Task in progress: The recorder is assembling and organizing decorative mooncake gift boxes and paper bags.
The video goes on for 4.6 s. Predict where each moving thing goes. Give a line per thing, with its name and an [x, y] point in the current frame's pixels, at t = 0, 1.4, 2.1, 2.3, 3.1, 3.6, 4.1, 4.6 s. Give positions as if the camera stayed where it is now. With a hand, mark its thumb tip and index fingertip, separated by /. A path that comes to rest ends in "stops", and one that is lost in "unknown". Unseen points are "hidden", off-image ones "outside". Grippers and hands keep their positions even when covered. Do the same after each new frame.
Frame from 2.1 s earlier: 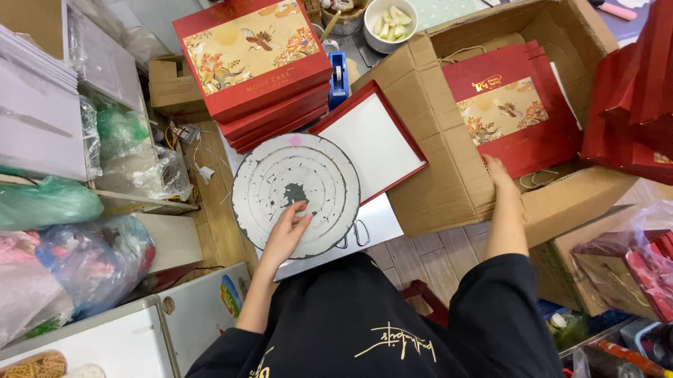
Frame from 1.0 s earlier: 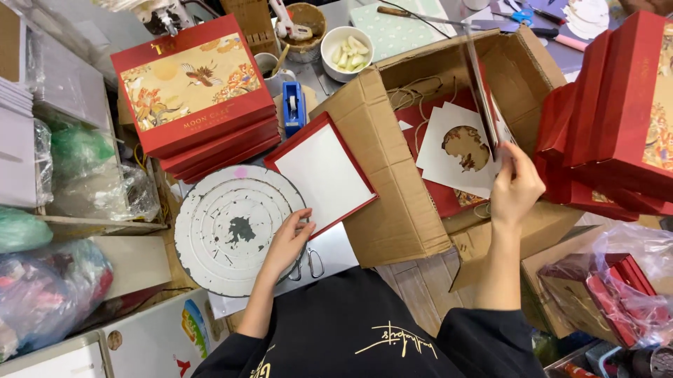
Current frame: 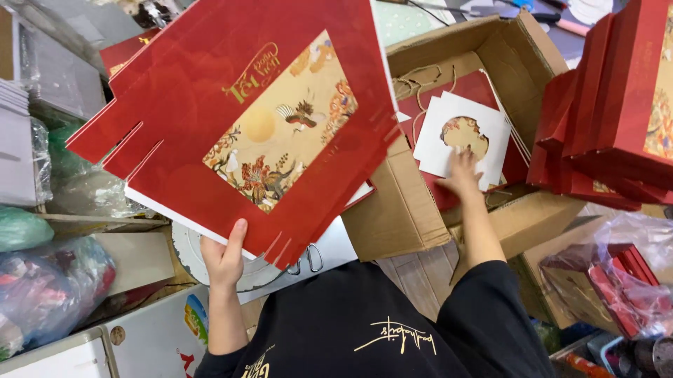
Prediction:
stack of flat red floral box sheets: [268, 126] [363, 130] [287, 140] [293, 208] [250, 211] [236, 227] stops
white card inserts with round cutout: [463, 140] [352, 174] [263, 215] [262, 247] [227, 218] [212, 240] stops
left hand: [241, 223]/[239, 214] [293, 191]/[320, 184] [212, 249]/[210, 219] [207, 284]/[207, 255] [195, 267]/[173, 262] outside outside [338, 270]/[329, 238]
right hand: [436, 175]/[463, 142] [355, 235]/[351, 211] [448, 186]/[439, 170] [423, 175]/[393, 173] unknown

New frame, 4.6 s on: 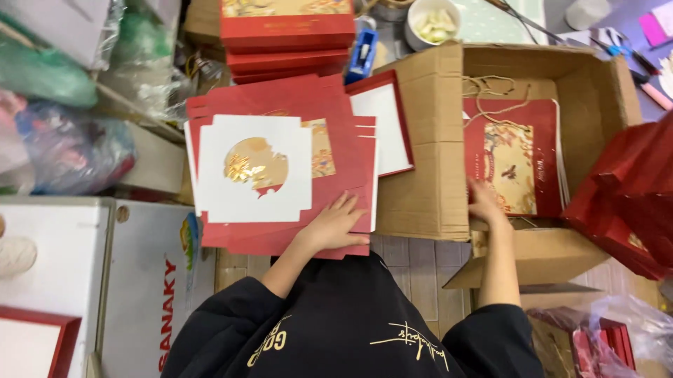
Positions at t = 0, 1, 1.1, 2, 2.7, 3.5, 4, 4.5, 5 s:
stack of flat red and yellow mooncake paper bags: [513, 163] [535, 139] [527, 150] [538, 140] [532, 149] [594, 133] [590, 126] [278, 168] [97, 268]
left hand: [369, 243]/[369, 211] [366, 236]/[365, 209] [366, 237]/[365, 210] [364, 235]/[363, 209] [366, 235]/[364, 209] [369, 236]/[366, 206] [368, 225]/[367, 194] [243, 225]/[246, 199] [121, 326]/[109, 307]
right hand: [463, 201]/[470, 176] [520, 180]/[509, 167] [489, 196]/[477, 181] [525, 169]/[516, 140] [483, 166]/[483, 146] [620, 168]/[665, 138] [654, 260]/[661, 246] [393, 180]/[404, 132] [248, 175]/[232, 178]

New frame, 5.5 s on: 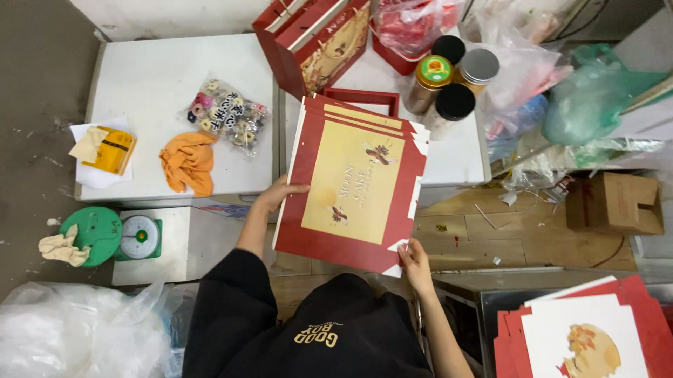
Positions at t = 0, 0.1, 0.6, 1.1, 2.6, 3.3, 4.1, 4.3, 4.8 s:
stack of flat red floral box sheets: [589, 336] [589, 336] [589, 336] [589, 336] outside outside outside outside outside
white card inserts with round cutout: [587, 344] [587, 344] [587, 344] [587, 344] [562, 347] outside outside outside [573, 349]
stack of flat red and yellow mooncake paper bags: [352, 184] [342, 169] [338, 153] [406, 162] outside stops
left hand: [308, 188]/[309, 175] [306, 178]/[307, 169] [307, 166]/[301, 157] [381, 223]/[383, 201] [474, 262]/[481, 247] [462, 281]/[471, 269] [451, 267]/[455, 262] [463, 265]/[466, 265] [487, 241]/[488, 245]
right hand: [402, 245]/[400, 240] [395, 235]/[394, 231] [384, 224]/[387, 216] [411, 281]/[411, 271] outside outside outside outside outside

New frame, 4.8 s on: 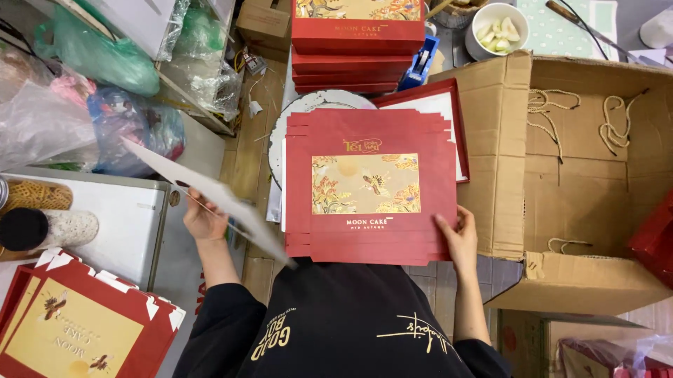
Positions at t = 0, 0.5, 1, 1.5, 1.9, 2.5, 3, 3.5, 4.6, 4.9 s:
stack of flat red floral box sheets: [368, 186] [419, 163] [365, 184] [451, 153] [566, 117] [360, 107] [345, 131] [355, 124] [574, 158] [545, 164]
white card inserts with round cutout: [208, 200] [197, 205] [297, 191] [302, 161] [375, 165] [375, 165] [375, 165] [375, 165] [336, 152] [316, 155]
left hand: [192, 197]/[197, 197] [198, 192]/[199, 191] [257, 185]/[269, 183] [247, 178]/[252, 178] [301, 150]/[255, 111] [259, 120]/[223, 97] [263, 141]/[242, 128] [281, 163]/[264, 146] [291, 168]/[262, 149] [284, 169]/[246, 150]
right hand: [444, 213]/[451, 207] [496, 213]/[509, 215] [432, 211]/[447, 203] [516, 207]/[529, 206] [605, 217]/[658, 225] [450, 150]/[455, 141] [436, 168]/[442, 160] [421, 179]/[421, 172] [562, 205]/[559, 198] [567, 218]/[588, 233]

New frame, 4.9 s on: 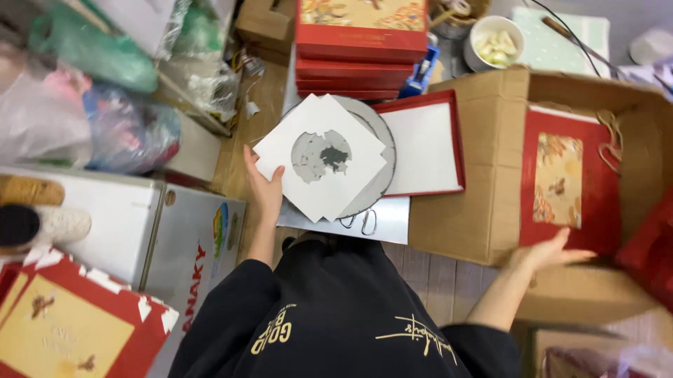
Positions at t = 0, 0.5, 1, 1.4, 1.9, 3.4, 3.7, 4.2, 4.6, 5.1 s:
white card inserts with round cutout: [320, 156] [308, 216] [275, 171] [127, 224] [41, 268] [96, 258] [121, 218] [492, 216] [387, 229] [399, 217]
stack of flat red and yellow mooncake paper bags: [71, 323] [71, 323] [38, 364] outside outside outside outside hidden hidden hidden
red square box tray with white inside: hidden outside outside outside outside [72, 334] outside [299, 178] [336, 169] [334, 192]
left hand: [283, 168]/[246, 148] [287, 188]/[279, 176] outside [141, 365]/[142, 358] outside [163, 335]/[152, 325] [107, 376]/[97, 362] [278, 244]/[283, 236] [303, 185]/[321, 177] [320, 190]/[322, 178]
right hand: [564, 229]/[584, 245] [386, 193]/[379, 180] [348, 149]/[337, 148] [247, 168]/[248, 182] [195, 190]/[194, 183] [220, 206]/[221, 208] [246, 196]/[243, 191] [471, 264]/[482, 245] [437, 241]/[421, 237] [429, 221]/[409, 218]

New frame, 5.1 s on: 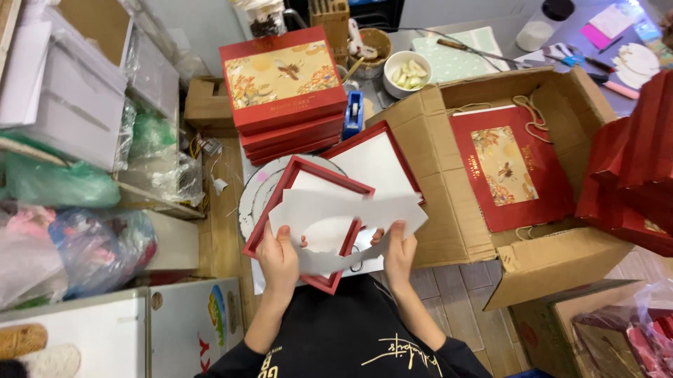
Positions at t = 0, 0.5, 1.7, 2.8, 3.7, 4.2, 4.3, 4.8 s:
white card inserts with round cutout: [345, 226] [320, 221] [293, 230] [313, 214] [305, 202] [303, 193] [304, 183] [293, 209]
left hand: [288, 227]/[288, 215] [259, 236]/[260, 210] [229, 233]/[252, 241] [307, 265]/[282, 240] [322, 252]/[311, 246] [317, 230]/[295, 231] [314, 226]/[301, 221] [296, 224]/[301, 215]
right hand: [398, 224]/[381, 227] [387, 219]/[378, 216] [376, 246]/[332, 248] [359, 208]/[342, 216] [344, 245]/[341, 241] [344, 219]/[344, 211] [344, 215]/[346, 204] [337, 229]/[342, 209]

